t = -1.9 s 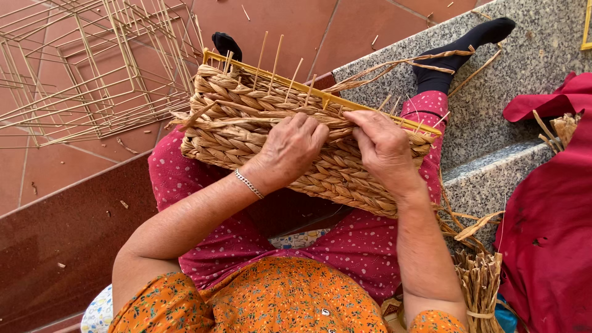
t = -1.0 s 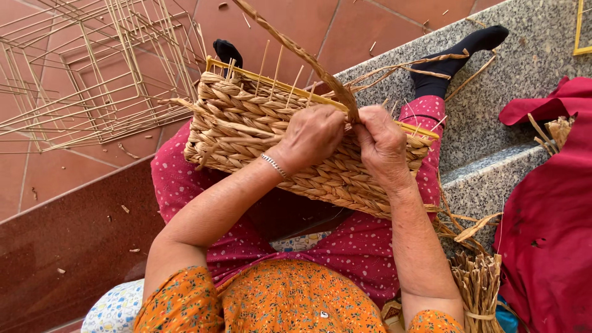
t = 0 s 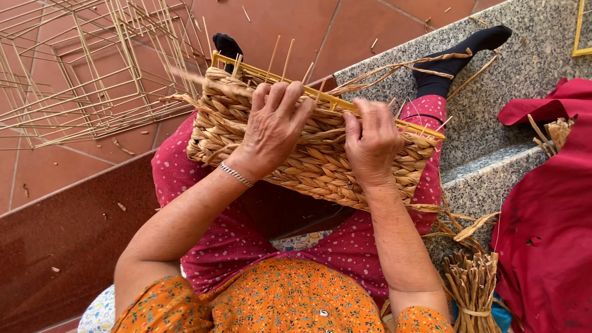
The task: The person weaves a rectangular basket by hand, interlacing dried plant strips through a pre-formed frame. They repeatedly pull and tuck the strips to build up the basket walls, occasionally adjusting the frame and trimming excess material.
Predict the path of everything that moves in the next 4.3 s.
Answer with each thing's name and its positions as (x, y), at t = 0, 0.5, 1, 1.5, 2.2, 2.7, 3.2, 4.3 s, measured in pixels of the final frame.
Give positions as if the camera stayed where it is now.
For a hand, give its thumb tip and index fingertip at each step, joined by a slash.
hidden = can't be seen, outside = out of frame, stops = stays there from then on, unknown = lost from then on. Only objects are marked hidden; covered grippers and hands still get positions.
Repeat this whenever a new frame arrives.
woven rectangular basket with yellow frame: (310, 139) (308, 138) (312, 141) (319, 141) (320, 141) (315, 154) (319, 160) (322, 149)
left hand: (296, 112)/(305, 100) (285, 140)/(280, 130) (232, 94)/(227, 101) (341, 135)/(356, 116) (323, 132)/(338, 132) (326, 119)/(335, 120) (342, 130)/(347, 132) (270, 72)/(268, 58)
right hand: (347, 112)/(357, 102) (341, 136)/(331, 116) (335, 136)/(337, 131) (344, 151)/(343, 145) (348, 150)/(348, 150) (341, 164)/(342, 153) (347, 157)/(349, 150) (345, 136)/(345, 120)

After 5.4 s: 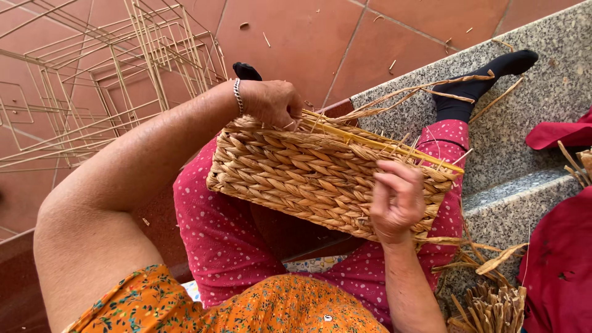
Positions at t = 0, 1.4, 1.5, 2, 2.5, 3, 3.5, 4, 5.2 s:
woven rectangular basket with yellow frame: (328, 176) (325, 156) (325, 153) (325, 147) (323, 153) (323, 151) (323, 154) (325, 152) (337, 154)
torn scrap of plant strip: hidden hidden hidden hidden hidden (218, 178) (161, 251) (169, 239) (169, 239)
left hand: (291, 131)/(288, 125) (264, 129)/(248, 128) (256, 131)/(246, 126) (245, 179)/(237, 182) (280, 249)/(271, 247) (212, 191)/(200, 195) (108, 158)/(76, 152) (315, 148)/(311, 124) (282, 162)/(282, 158)
right hand: (381, 173)/(380, 177) (422, 178)/(430, 163) (420, 175)/(428, 158) (424, 170)/(447, 149) (381, 162)/(385, 154) (324, 138)/(322, 128) (318, 156)/(310, 148) (328, 150)/(322, 145) (401, 199)/(409, 201)

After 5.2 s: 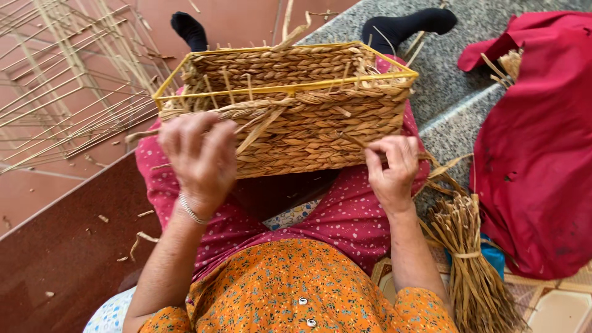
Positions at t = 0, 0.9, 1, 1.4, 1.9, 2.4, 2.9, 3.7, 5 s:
woven rectangular basket with yellow frame: (289, 111) (282, 117) (280, 117) (274, 113) (281, 113) (272, 119) (281, 121) (279, 120) (295, 127)
long dried plant strip: (365, 146) (44, 226) outside (143, 91) (144, 89) (135, 95) (137, 91) (149, 96) (246, 152)
right hand: (364, 147)/(371, 147) (274, 118)/(270, 101) (272, 112)/(269, 105) (280, 128)/(276, 127) (278, 104)/(280, 88) (264, 126)/(255, 118) (286, 115)/(271, 110) (256, 115)/(261, 117) (263, 109)/(274, 108)

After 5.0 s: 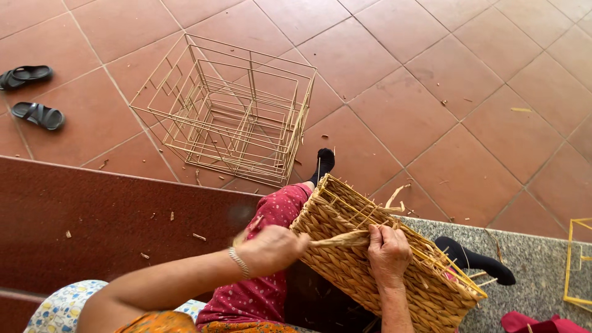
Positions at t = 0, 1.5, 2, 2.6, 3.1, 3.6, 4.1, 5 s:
woven rectangular basket with yellow frame: (384, 254) (394, 243) (400, 243) (404, 245) (403, 242) (395, 243) (401, 241) (402, 242)
long dried plant strip: (338, 240) (334, 211) (330, 200) (318, 216) (323, 205) (321, 196) (327, 195) (350, 219)
left hand: (295, 244)/(294, 243) (363, 222)/(375, 205) (355, 248)/(363, 243) (330, 223)/(339, 215) (333, 227)/(339, 220) (357, 221)/(368, 204) (374, 212)/(386, 194) (337, 207)/(336, 207)
right hand: (371, 226)/(378, 232) (381, 234)/(382, 227) (374, 228)/(373, 223) (375, 220)/(388, 218) (367, 235)/(371, 222) (372, 228)/(372, 222) (375, 230)/(376, 225) (363, 217)/(367, 219)

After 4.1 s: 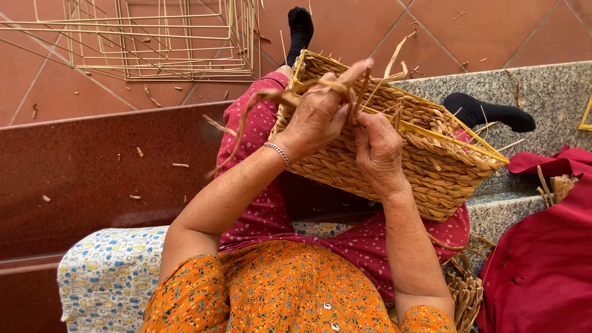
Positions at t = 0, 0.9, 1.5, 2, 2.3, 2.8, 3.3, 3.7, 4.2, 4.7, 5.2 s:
long dried plant strip: (287, 94) (323, 117) (263, 115) hidden hidden hidden hidden hidden hidden hidden hidden
short dried plant strip: hidden (399, 122) (397, 125) (330, 170) (277, 152) (282, 143) (260, 178) (234, 105) (284, 109) (283, 111) (287, 106)
left hand: (351, 99)/(362, 71) (305, 105)/(302, 106) (181, 95)/(178, 99) (298, 170)/(303, 145) (265, 132)/(280, 136) (244, 114)/(199, 68) (304, 208)/(313, 185) (296, 131)/(297, 125) (333, 125)/(331, 119) (333, 120)/(330, 117) (293, 139)/(298, 130)
right hand: (355, 122)/(355, 116) (338, 109)/(343, 111) (385, 144)/(401, 143) (334, 184)/(340, 180) (297, 189)/(297, 176) (308, 195)/(311, 191) (312, 204)/(318, 200) (350, 129)/(361, 111) (340, 129)/(345, 126) (346, 112)/(352, 113) (343, 114)/(342, 103)

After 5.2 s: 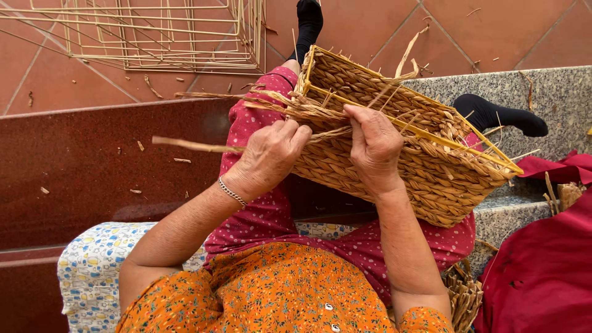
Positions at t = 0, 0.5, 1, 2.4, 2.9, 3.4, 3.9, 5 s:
woven rectangular basket with yellow frame: (396, 137) (395, 137) (392, 138) (386, 136) (387, 142) (379, 145) stops
short dried plant strip: (291, 109) (279, 91) hidden hidden hidden hidden hidden hidden
left hand: (296, 141)/(302, 132) (321, 136)/(322, 110) (300, 133)/(303, 126) (326, 104)/(326, 95) (322, 145)/(327, 133) (302, 108)/(317, 92) (298, 111)/(287, 102) (300, 141)/(287, 105)
right hand: (349, 118)/(348, 108) (343, 122)/(347, 116) (341, 116)/(339, 106) (338, 118)/(339, 110) (337, 116)/(338, 107) (331, 116)/(335, 116) (336, 109)/(342, 112) (330, 104)/(321, 98)

